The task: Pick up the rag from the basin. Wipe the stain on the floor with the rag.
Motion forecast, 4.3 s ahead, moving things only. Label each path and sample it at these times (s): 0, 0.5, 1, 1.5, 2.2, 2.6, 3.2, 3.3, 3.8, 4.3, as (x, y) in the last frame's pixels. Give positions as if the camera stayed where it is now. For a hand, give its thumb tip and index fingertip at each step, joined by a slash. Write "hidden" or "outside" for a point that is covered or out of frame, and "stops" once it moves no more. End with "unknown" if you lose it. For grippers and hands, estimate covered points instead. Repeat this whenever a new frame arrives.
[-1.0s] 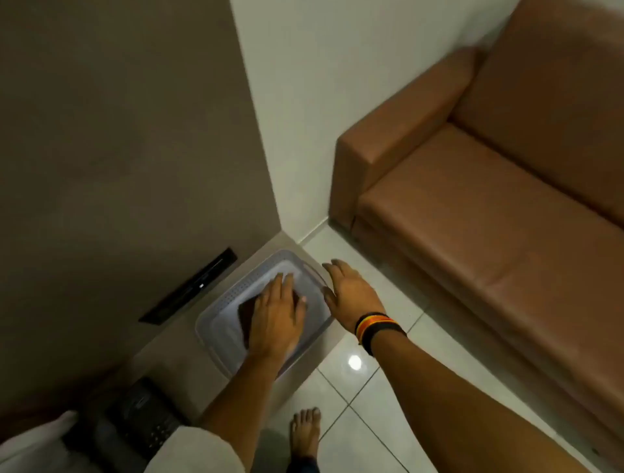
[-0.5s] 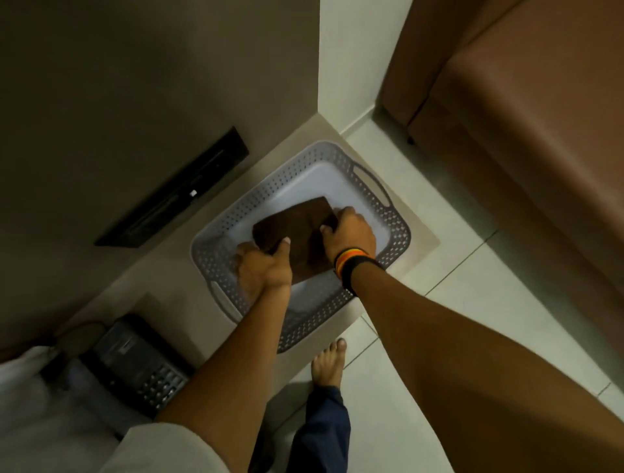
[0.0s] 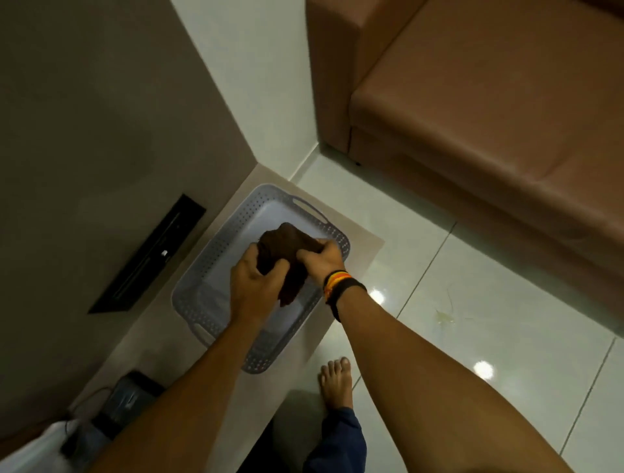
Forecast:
dark brown folded rag: (289, 257) (571, 375) (495, 398) (467, 361) (469, 314) (478, 333) (469, 308) (455, 294) (453, 357) (452, 328)
left hand: (284, 263)/(281, 252) (530, 332)/(525, 321) (473, 385)/(459, 376) (420, 341)/(393, 289) (412, 344)/(391, 287) (414, 342)/(391, 286) (413, 340)/(391, 286) (411, 340)/(391, 287) (407, 342)/(392, 287) (397, 345)/(375, 289)
right hand: (299, 258)/(303, 251) (566, 340)/(521, 337) (503, 405)/(506, 390) (455, 341)/(479, 345) (453, 301)/(470, 292) (463, 322)/(478, 312) (452, 295)/(466, 285) (437, 281)/(451, 270) (429, 350)/(443, 335) (434, 320)/(443, 305)

